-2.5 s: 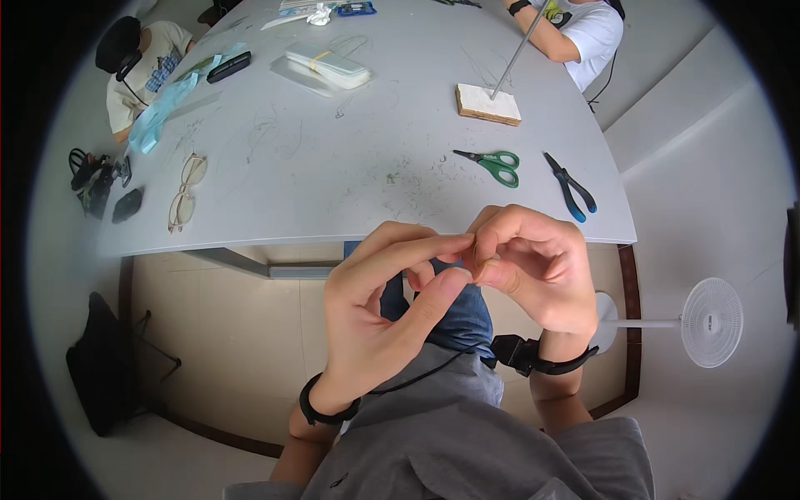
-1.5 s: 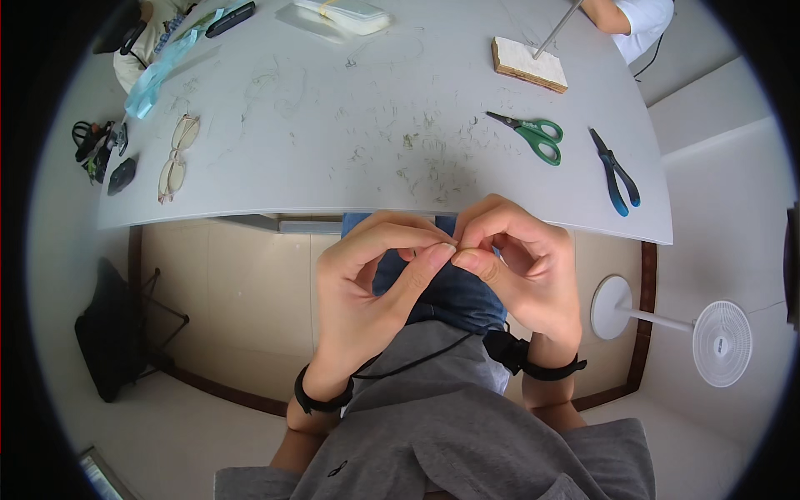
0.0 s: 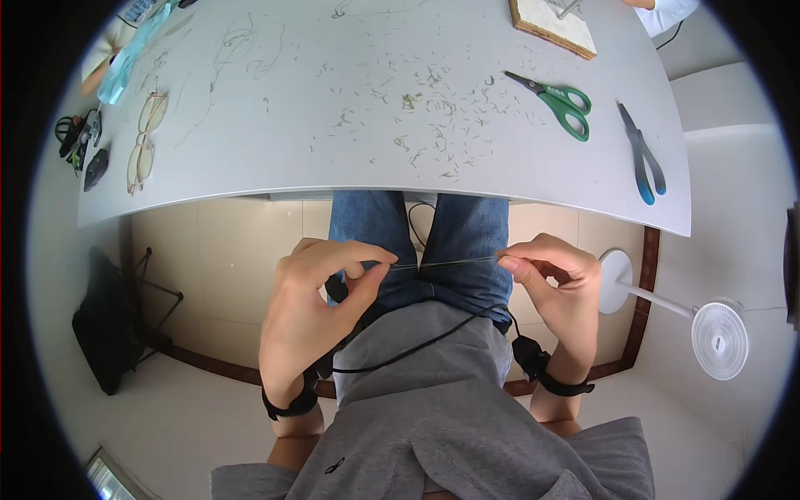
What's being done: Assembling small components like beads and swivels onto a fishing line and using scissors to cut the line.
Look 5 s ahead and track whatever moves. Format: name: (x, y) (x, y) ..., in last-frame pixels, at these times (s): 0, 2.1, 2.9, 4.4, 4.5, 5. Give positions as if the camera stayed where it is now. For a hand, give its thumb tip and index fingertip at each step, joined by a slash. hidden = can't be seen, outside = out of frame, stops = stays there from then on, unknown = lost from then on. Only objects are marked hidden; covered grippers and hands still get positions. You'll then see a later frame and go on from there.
thin green line with small components: (448, 262) (581, 287) (557, 293) (418, 277) (418, 277) (422, 265)
right hand: (505, 260)/(506, 259) (627, 274)/(615, 262) (598, 268)/(589, 258) (442, 293)/(452, 275) (439, 290)/(448, 275) (443, 276)/(455, 270)

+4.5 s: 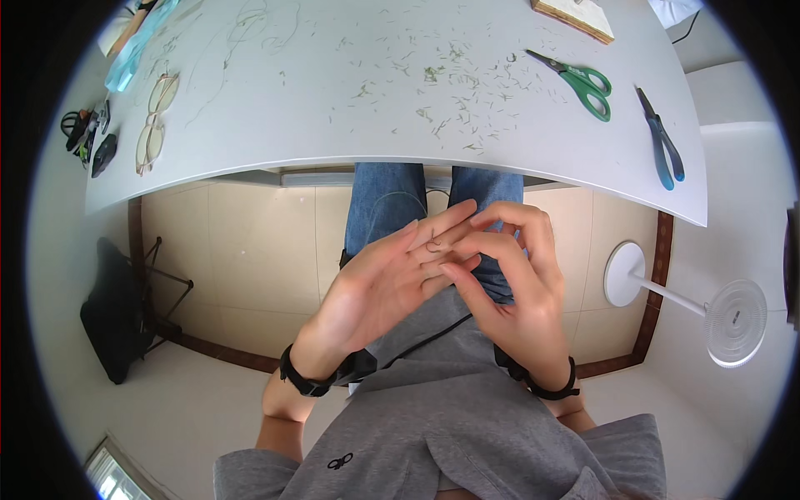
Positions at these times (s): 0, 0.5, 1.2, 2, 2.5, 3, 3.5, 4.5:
thin green line with small components: (440, 250) (445, 236) (415, 297) (433, 306) (403, 220) (417, 227) (423, 239) (444, 250)
left hand: (411, 216)/(468, 207) (395, 204)/(465, 193) (296, 187)/(366, 123) (269, 209)/(338, 122) (330, 213)/(411, 138) (337, 234)/(416, 162) (417, 247)/(427, 257) (434, 260)/(437, 264)
right hand: (460, 265)/(472, 247) (466, 249)/(479, 242) (522, 238)/(530, 225) (553, 227)/(556, 195) (448, 237)/(444, 201) (433, 236)/(436, 213) (462, 269)/(440, 232) (457, 243)/(455, 254)

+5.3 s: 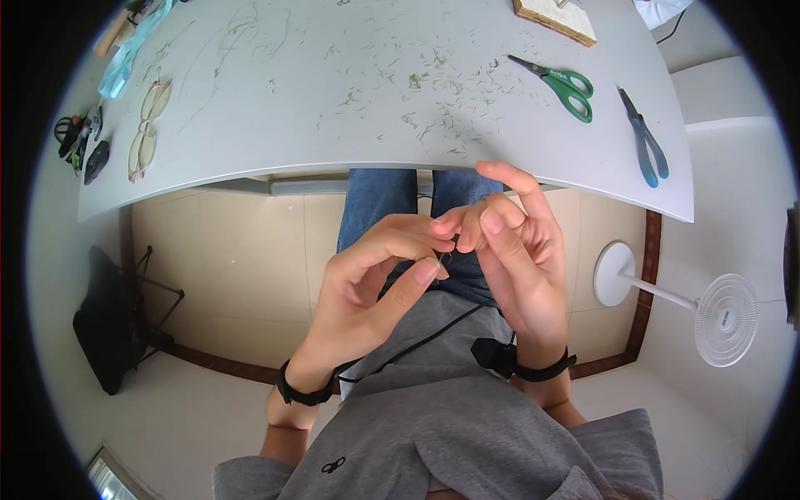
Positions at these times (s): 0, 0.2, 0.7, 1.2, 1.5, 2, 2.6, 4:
thin green line with small components: (445, 257) (451, 261) (457, 254) (433, 245) (412, 239) (398, 232) (406, 250) (408, 255)
left hand: (431, 271)/(441, 267) (440, 280)/(449, 275) (446, 287)/(451, 277) (425, 258)/(432, 259) (398, 242)/(411, 258) (377, 236)/(390, 258) (393, 252)/(402, 267) unknown
right hand: (493, 213)/(479, 168) (485, 224)/(483, 160) (476, 231)/(494, 156) (466, 244)/(465, 194) (466, 212)/(430, 221) (469, 209)/(435, 251) (437, 192)/(402, 261) (429, 217)/(408, 234)

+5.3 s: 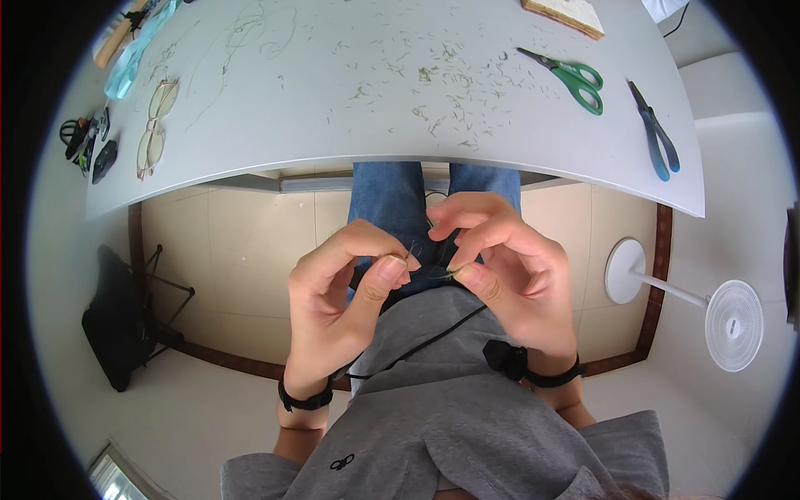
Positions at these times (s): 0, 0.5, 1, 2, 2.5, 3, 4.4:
thin green line with small components: (426, 267) (430, 263) (434, 264) (457, 247) (416, 239) (459, 259) (457, 253)
left hand: (399, 262)/(404, 260) (417, 261)/(416, 259) (424, 273)/(423, 270) (337, 332)/(345, 348) (257, 244)/(276, 101) (441, 262)/(451, 269) (444, 266)/(455, 250)
right hand: (454, 268)/(458, 252) (443, 270)/(443, 257) (441, 273)/(444, 254) (499, 228)/(507, 215) (462, 255)/(467, 245) (467, 263)/(476, 258) (469, 258)/(481, 239)

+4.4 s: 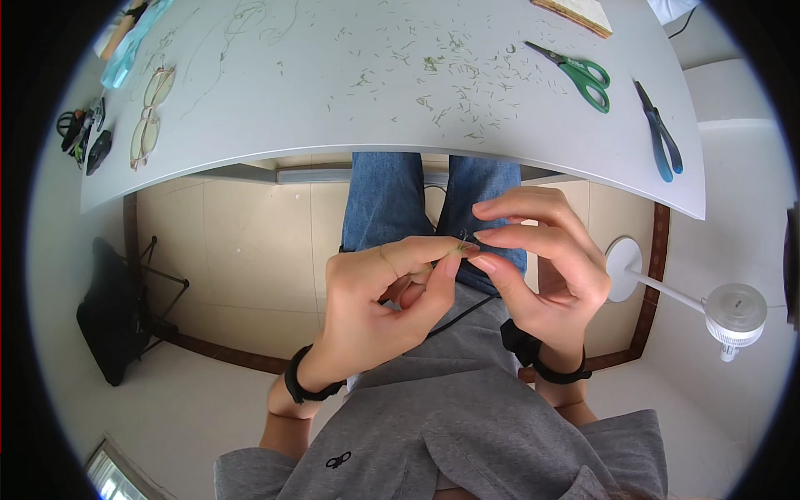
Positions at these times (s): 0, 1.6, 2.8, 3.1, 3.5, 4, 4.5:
green-handled scissors: (576, 71) (576, 71) (560, 73) (555, 73) (572, 71) (602, 105) (535, 154)
thin green line with small components: (461, 247) (376, 218) (388, 235) (381, 242) (397, 233) (441, 137) (452, 142)
left hand: (447, 261)/(459, 244) (388, 227)/(398, 214) (395, 250)/(406, 234) (377, 248)/(389, 242) (395, 241)/(406, 234) (438, 155)/(456, 141) (448, 158)/(458, 141)
right hand: (474, 253)/(488, 234) (522, 170)/(527, 148) (586, 97)/(587, 83) (574, 88)/(581, 72) (593, 92)/(601, 86) (577, 127)/(601, 95) (532, 202)/(574, 148)

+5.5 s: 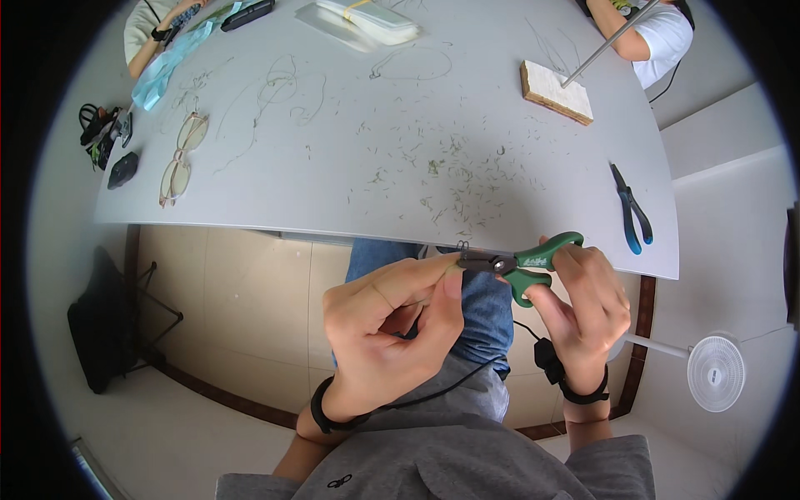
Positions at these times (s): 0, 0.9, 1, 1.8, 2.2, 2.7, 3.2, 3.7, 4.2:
green-handled scissors: (518, 266) (520, 268) (522, 268) (520, 263) (517, 228) (523, 208) (510, 235) stops
thin green line with small components: (459, 259) (459, 260) (459, 260) (459, 252) (457, 214) (441, 206) (451, 216) stops
left hand: (450, 279)/(453, 253) (449, 278)/(453, 255) (450, 279)/(453, 254) (450, 270)/(450, 245) (452, 235)/(459, 215) (437, 228)/(443, 203) (443, 242)/(446, 219) (445, 248)/(445, 230) (443, 245)/(443, 229)
right hand: (520, 286)/(554, 255) (520, 293)/(555, 254) (521, 293)/(555, 253) (523, 287)/(550, 256) (526, 254)/(546, 231) (523, 239)/(555, 204) (523, 271)/(549, 222) (525, 268)/(546, 226) (523, 268)/(544, 232)

